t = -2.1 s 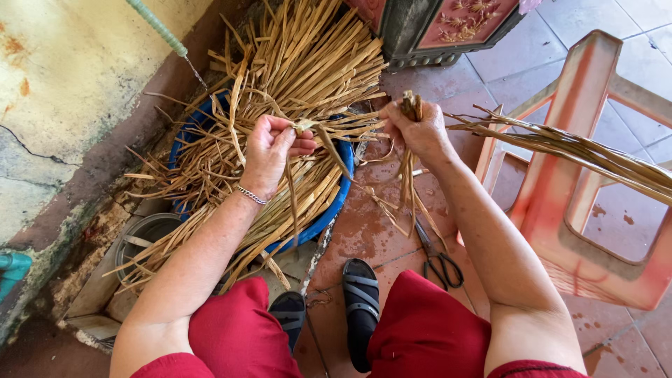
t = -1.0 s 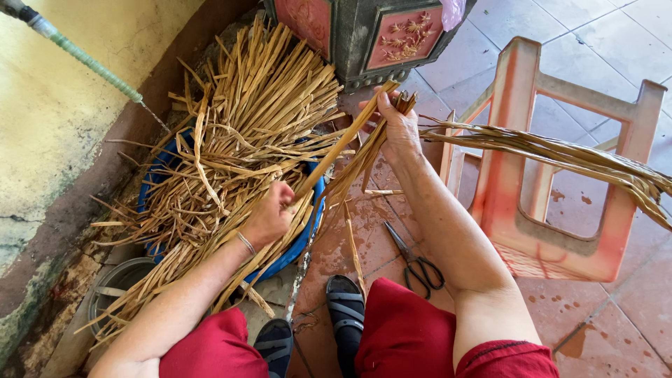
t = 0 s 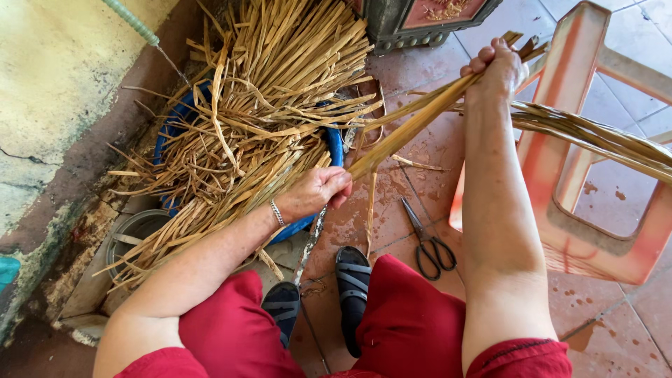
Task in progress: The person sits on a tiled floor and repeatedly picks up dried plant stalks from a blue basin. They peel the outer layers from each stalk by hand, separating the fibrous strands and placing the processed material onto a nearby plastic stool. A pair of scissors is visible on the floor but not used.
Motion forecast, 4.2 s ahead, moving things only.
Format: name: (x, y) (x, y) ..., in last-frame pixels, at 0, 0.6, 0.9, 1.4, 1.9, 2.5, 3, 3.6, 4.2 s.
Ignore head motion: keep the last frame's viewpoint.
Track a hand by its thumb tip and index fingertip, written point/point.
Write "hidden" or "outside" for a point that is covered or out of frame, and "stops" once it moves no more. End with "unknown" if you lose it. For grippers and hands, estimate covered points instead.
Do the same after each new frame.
bundle of dried stalks: (430, 110) (471, 111) (457, 124) (461, 107) (422, 116) (389, 167) (383, 165) (315, 168) (306, 172)
dried plant stalk: (415, 126) (445, 129) (439, 144) hidden hidden hidden hidden hidden hidden
dried plant stalk: hidden hidden hidden (284, 191) (279, 174) (218, 138) (272, 145) (231, 199) (167, 250)
left hand: (348, 178)/(344, 196) (309, 206)/(306, 220) (296, 232)/(301, 229) (303, 194)/(306, 190) (297, 183)/(300, 178) (267, 131)/(273, 124) (290, 156)/(289, 153) (245, 181)/(249, 187) (242, 201)/(236, 194)
right hand: (500, 39)/(494, 42) (591, 51)/(587, 49) (572, 42)/(562, 50) (506, 31)/(499, 35) (422, 52)/(415, 62) (350, 154)/(347, 146) (339, 141)/(342, 134) (300, 169)/(281, 151) (292, 172)/(274, 161)

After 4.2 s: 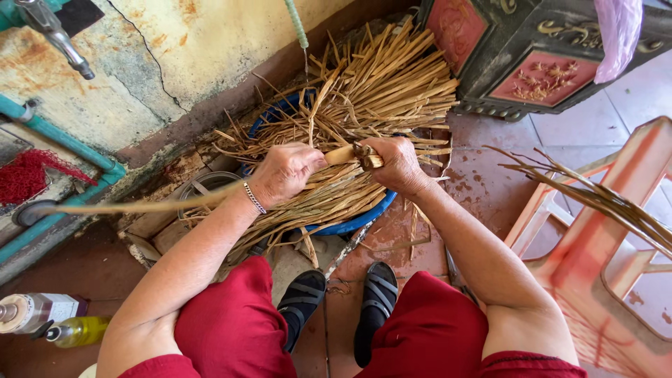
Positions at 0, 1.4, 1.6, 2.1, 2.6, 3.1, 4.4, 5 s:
bundle of dried stalks: (378, 164) (355, 168) (391, 168) (388, 170) (385, 165) (384, 166) (390, 170) (391, 170)
dried plant stalk: (257, 181) (298, 193) (320, 153) (257, 160) (283, 168) (272, 158) (320, 155) (290, 139)
left hand: (324, 166)/(321, 160) (328, 159)/(330, 153) (325, 164)/(321, 154) (316, 160)/(325, 138) (323, 165)/(324, 166) (324, 153)/(319, 147) (332, 158)/(327, 143) (312, 142)/(312, 130)
right hand: (367, 161)/(358, 146) (344, 166)/(343, 162) (362, 149)/(358, 151) (356, 161)/(352, 152) (364, 150)/(361, 151) (355, 154)/(359, 151) (355, 141)/(358, 149) (355, 153)/(358, 151)

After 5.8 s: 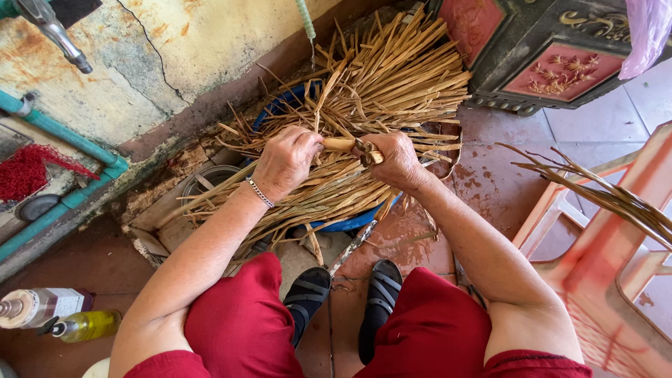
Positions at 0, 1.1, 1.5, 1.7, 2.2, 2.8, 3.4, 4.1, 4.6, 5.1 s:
bundle of dried stalks: (378, 163) (360, 170) (417, 160) (400, 164) (378, 158) (370, 161) (366, 164) (397, 171) (400, 161) (385, 155)
dried plant stalk: (294, 152) (320, 160) (320, 146) (311, 149) (329, 156) (328, 156) (330, 154) (318, 133) (379, 176) (370, 153)
left hand: (323, 148)/(319, 140) (340, 161)/(339, 157) (313, 159)/(311, 145) (321, 153)/(318, 143) (326, 161)/(326, 163) (334, 157)/(331, 156) (342, 161)/(341, 151) (317, 129)/(319, 115) (321, 189)/(339, 196) (372, 153)/(367, 124)
right hand: (360, 154)/(356, 149) (352, 166)/(345, 158) (379, 133)/(379, 129) (366, 148)/(359, 134) (356, 147)/(356, 148) (351, 155)/(355, 151) (351, 161)/(354, 156) (377, 122)/(380, 129) (437, 95)/(431, 87) (394, 105)/(388, 91)

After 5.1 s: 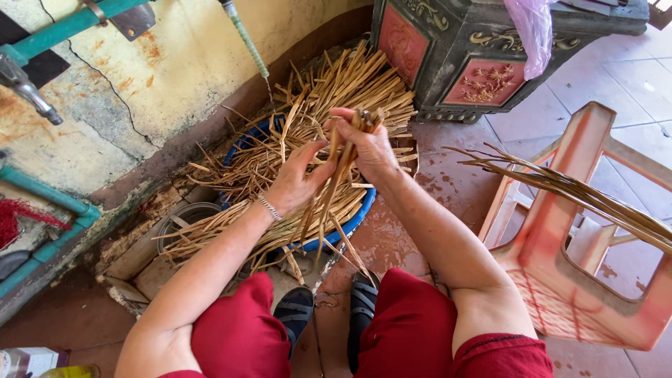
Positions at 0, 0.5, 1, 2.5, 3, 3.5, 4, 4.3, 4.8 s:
bundle of dried stalks: (341, 168) (313, 170) (347, 144) (399, 165) (357, 151) (311, 136) (307, 232) (301, 246) (312, 267)
left hand: (330, 168)/(323, 144) (304, 134)/(306, 132) (349, 135)/(349, 154) (330, 225)/(325, 243) (304, 239)/(284, 183) (296, 192)/(286, 190) (272, 264)/(288, 245) (270, 275)/(293, 255) (280, 270)/(284, 250)
right hand: (340, 124)/(335, 113) (308, 121)/(297, 121) (373, 85)/(363, 93) (487, 102)/(479, 99) unknown

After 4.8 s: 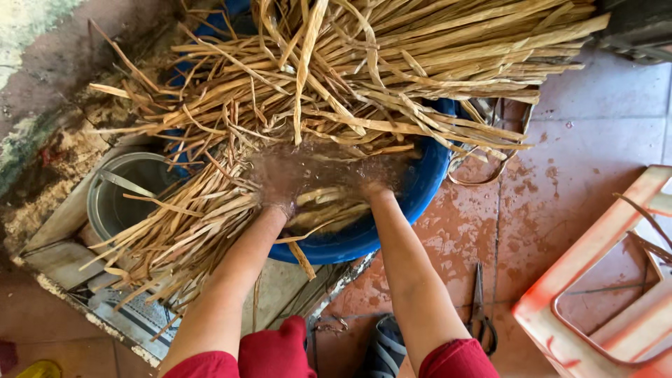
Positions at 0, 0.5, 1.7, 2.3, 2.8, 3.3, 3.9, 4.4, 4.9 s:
bundle of dried stalks: (326, 189) (366, 183) outside outside outside stops
thin dried plant stalk: hidden hidden hidden hidden hidden (331, 157) (349, 161) (436, 223) (435, 219)
left hand: (282, 171)/(288, 145) (289, 197)/(306, 156) (628, 184)/outside (413, 193)/(433, 177) (331, 170)/(337, 151) (342, 168)/(339, 154) (359, 165)/(367, 158) (427, 229)/(440, 215) (460, 212)/(450, 219)
right hand: (353, 176)/(351, 161) (453, 131)/(444, 133) outside outside outside (484, 222)/(481, 213) (453, 212)/(454, 199) (513, 202)/(487, 188) (496, 216)/(471, 208)

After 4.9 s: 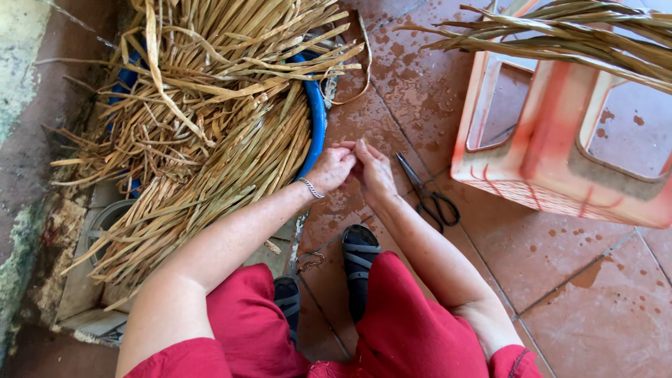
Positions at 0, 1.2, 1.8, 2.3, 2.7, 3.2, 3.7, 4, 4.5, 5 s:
thin dried plant stalk: (334, 168) (344, 184) (351, 199) (346, 191) (350, 177) (346, 170) (366, 168) (361, 170) (367, 180) (354, 190)
flat dried plant stalk: hidden hidden (279, 172) (329, 170) (337, 157) (349, 158) (363, 170) (362, 179) (351, 188) (345, 195)
left hand: (355, 155)/(357, 165) (274, 225)/(272, 232) (292, 173)/(290, 164) (324, 179)/(323, 167) (347, 151)/(349, 163) (352, 153)/(354, 168) (349, 180)/(349, 194) (338, 198)/(334, 213) (279, 234)/(277, 237) (279, 193)/(284, 186)
right hand: (364, 139)/(346, 144) (432, 121)/(421, 126) (382, 139)/(375, 141) (355, 140)/(354, 138) (353, 142)/(341, 140) (373, 123)/(366, 126) (414, 117)/(411, 114) (437, 113)/(434, 113) (447, 114)/(442, 117) (396, 132)/(389, 134)

